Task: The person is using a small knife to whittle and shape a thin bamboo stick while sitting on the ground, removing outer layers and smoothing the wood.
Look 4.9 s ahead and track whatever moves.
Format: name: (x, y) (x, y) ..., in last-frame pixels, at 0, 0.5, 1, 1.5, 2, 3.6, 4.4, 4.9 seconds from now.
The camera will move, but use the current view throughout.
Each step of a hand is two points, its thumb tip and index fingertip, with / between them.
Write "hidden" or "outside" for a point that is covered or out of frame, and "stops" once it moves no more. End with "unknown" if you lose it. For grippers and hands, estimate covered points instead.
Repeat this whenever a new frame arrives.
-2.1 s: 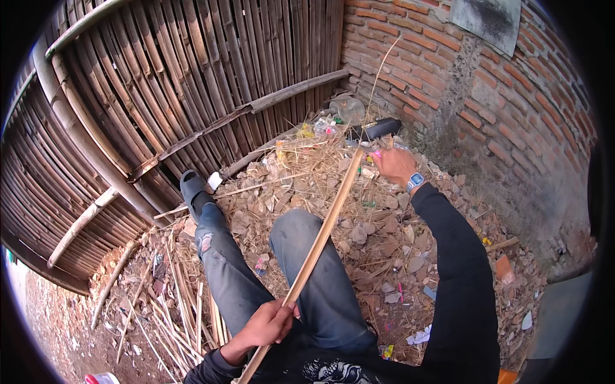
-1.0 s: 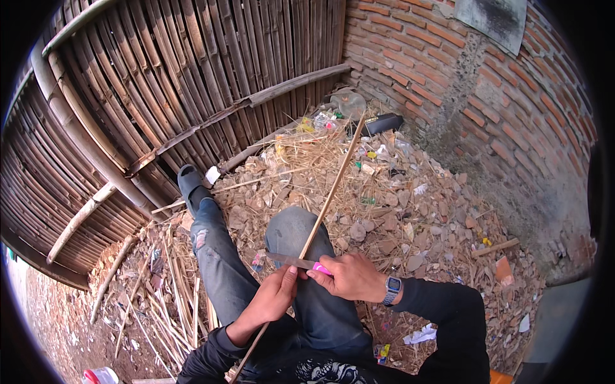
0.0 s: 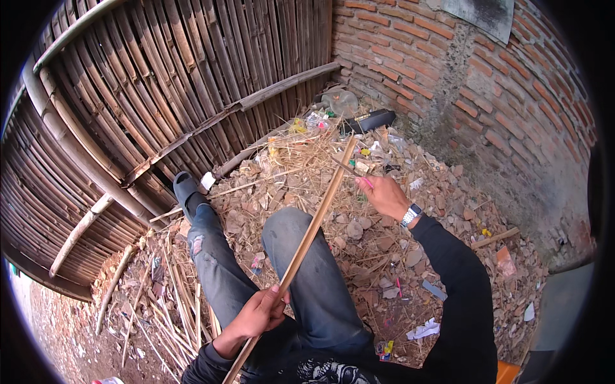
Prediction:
long flat bamboo strip: (300, 253) (299, 265) (301, 242) (296, 254) (298, 234) (336, 245) (313, 235) (267, 238)
small knife with pink handle: (358, 176) (397, 146) (311, 256) (321, 224) (320, 205) (392, 202) (351, 233) (289, 254)
left hand: (275, 284)/(289, 304) (253, 313)/(267, 331) (293, 263)/(306, 276) (285, 281)/(292, 299) (289, 259)/(297, 278) (315, 291)/(320, 307) (284, 297)/(287, 302) (262, 262)/(267, 275)
right hand: (354, 185)/(366, 195) (397, 148)/(403, 164) (314, 265)/(329, 266) (322, 231)/(339, 233) (320, 211)/(337, 212) (380, 214)/(390, 221) (349, 231)/(340, 244) (289, 258)/(300, 263)

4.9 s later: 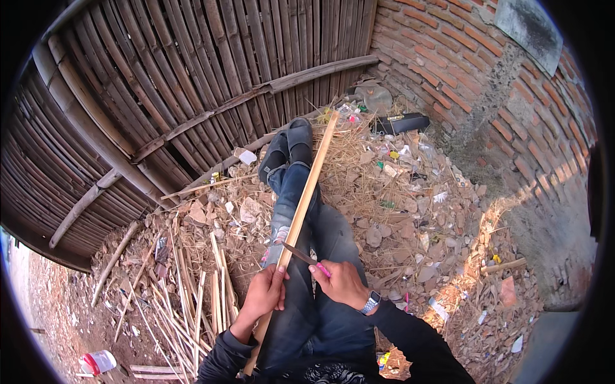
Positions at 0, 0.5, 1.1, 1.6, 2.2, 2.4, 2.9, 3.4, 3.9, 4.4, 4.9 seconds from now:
small knife with pink handle: (312, 262) (296, 259) (310, 224) (301, 244) (317, 220) (372, 174) (378, 169) (362, 178) (344, 194) (317, 217) (302, 240)
left hand: (283, 268)/(286, 281) (283, 267)/(283, 281) (280, 263)/(285, 279) (278, 265)/(282, 281) (268, 279)/(268, 296) (263, 289)/(262, 306) (251, 296)/(250, 313) (257, 286)/(258, 300) (261, 284)/(262, 300) (274, 271)/(277, 288) (272, 271)/(277, 288)
right hand: (312, 267)/(321, 272) (295, 263)/(308, 269) (314, 230)/(323, 238) (305, 249)/(319, 250) (318, 225)/(329, 227) (368, 175)/(371, 188) (376, 176)/(379, 185) (369, 183)/(365, 192) (352, 198)/(348, 206) (328, 219)/(328, 228) (316, 233)/(318, 240)

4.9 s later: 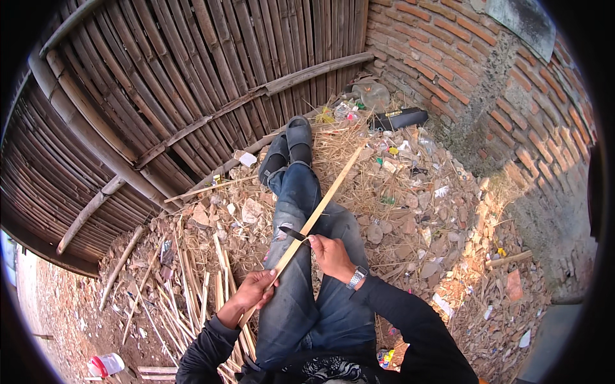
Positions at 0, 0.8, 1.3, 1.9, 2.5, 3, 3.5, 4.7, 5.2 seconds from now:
long flat bamboo strip: (302, 235) (303, 233) (304, 235) (306, 234) (301, 233) (302, 241) (302, 239) (306, 226) (309, 225)
small knife with pink handle: (302, 238) (312, 220) (334, 195) (332, 201) (310, 221) (328, 205) (319, 221) (313, 222) (308, 243)
left hand: (273, 269)/(278, 285) (276, 272)/(278, 288) (280, 272)/(281, 287) (280, 270)/(282, 286) (275, 270)/(279, 286) (251, 316)/(244, 316) (244, 305)/(242, 313) (267, 286)/(270, 301) (274, 283)/(278, 298)
right hand: (314, 231)/(318, 238) (323, 218)/(323, 223) (340, 199)/(339, 209) (338, 205)/(335, 215) (319, 223)/(319, 243) (319, 213)/(322, 222) (329, 222)/(332, 229) (318, 226)/(320, 237) (314, 239)/(321, 260)

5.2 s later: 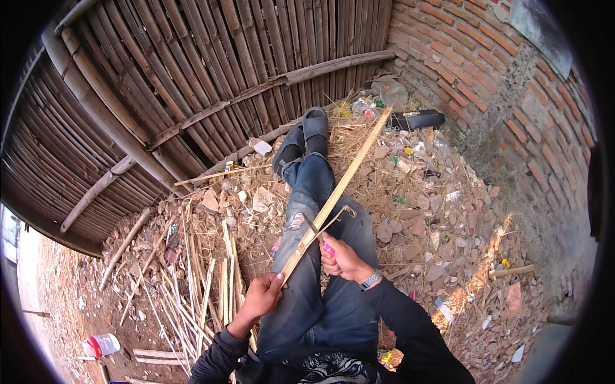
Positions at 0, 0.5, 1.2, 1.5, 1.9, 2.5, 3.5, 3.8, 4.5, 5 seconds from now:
small knife with pink handle: (319, 236) (313, 252) (378, 193) (328, 203) (313, 237) (327, 215) (376, 167) (357, 187) (347, 194) (332, 217)
left hand: (281, 274)/(284, 291) (278, 273)/(275, 281) (280, 272)/(276, 278) (279, 272)/(276, 278) (278, 272)/(277, 282) (279, 274)/(277, 279) (272, 278)/(266, 282) stops
right hand: (326, 233)/(330, 255) (314, 260)/(326, 262) (384, 196)/(384, 210) (334, 204)/(334, 218) (323, 237)/(327, 253) (317, 230)/(321, 232) (380, 172)/(377, 184) (361, 193)/(361, 206) (354, 197)/(357, 216) (339, 222)/(339, 236)

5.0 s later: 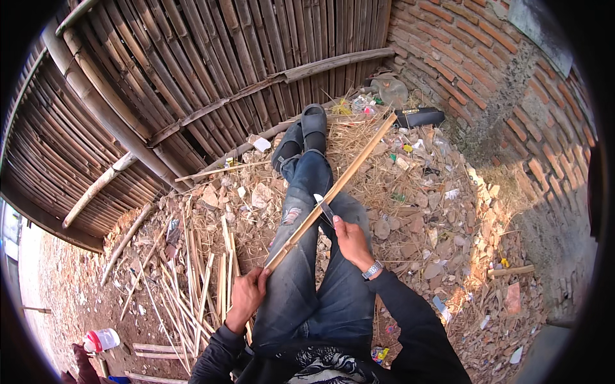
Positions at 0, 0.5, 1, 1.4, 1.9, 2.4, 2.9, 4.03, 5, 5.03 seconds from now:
long flat bamboo strip: (322, 205) (320, 212) (320, 211) (321, 214) (330, 216) (321, 216) (325, 213) stops
small knife with pink handle: (329, 212) (320, 205) (316, 220) (337, 205) (313, 231) (315, 276) (360, 205) (328, 202) (305, 244) (303, 240)
right hand: (336, 218)/(336, 231) (326, 209)/(329, 225) (323, 219)/(325, 242) (345, 201)/(330, 218) (314, 240)/(324, 243) (309, 292)/(323, 294) (371, 210)/(369, 221) (331, 210)/(332, 224) (311, 240)/(319, 252) (313, 238)/(321, 254)

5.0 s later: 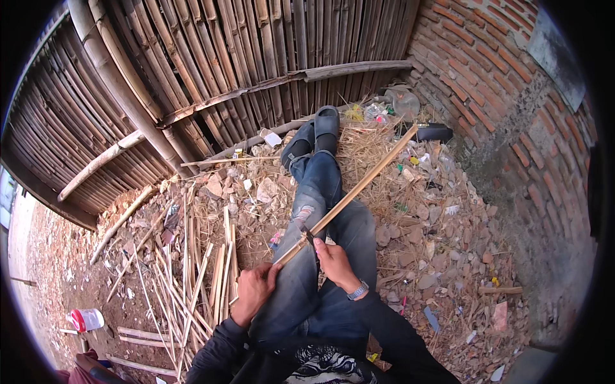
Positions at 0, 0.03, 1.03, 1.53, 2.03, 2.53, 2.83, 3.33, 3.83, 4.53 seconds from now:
long flat bamboo strip: (334, 211) (333, 210) (335, 208) (330, 213) (333, 205) (333, 214) (326, 218) (314, 229) (312, 237) (318, 212)
small knife with pink handle: (312, 241) (310, 236) (284, 285) (330, 234) (314, 261) (319, 239) (321, 240) (358, 211) (326, 233) (336, 209)
left hand: (278, 265)/(273, 269) (278, 265)/(273, 269) (278, 260)/(274, 266) (278, 263)/(272, 268) (275, 259)/(274, 269) (282, 264)/(274, 265) (275, 270)/(267, 271) (260, 287)/(252, 286) (255, 295)/(246, 291) (263, 272)/(253, 271)
right hand: (319, 238)/(324, 250) (321, 236)/(326, 252) (295, 274)/(304, 275) (326, 240)/(333, 226) (317, 261)/(319, 260) (324, 245)/(330, 250) (315, 242)/(326, 249) (355, 217)/(363, 227) (325, 241)/(338, 242) (334, 213)/(345, 219)

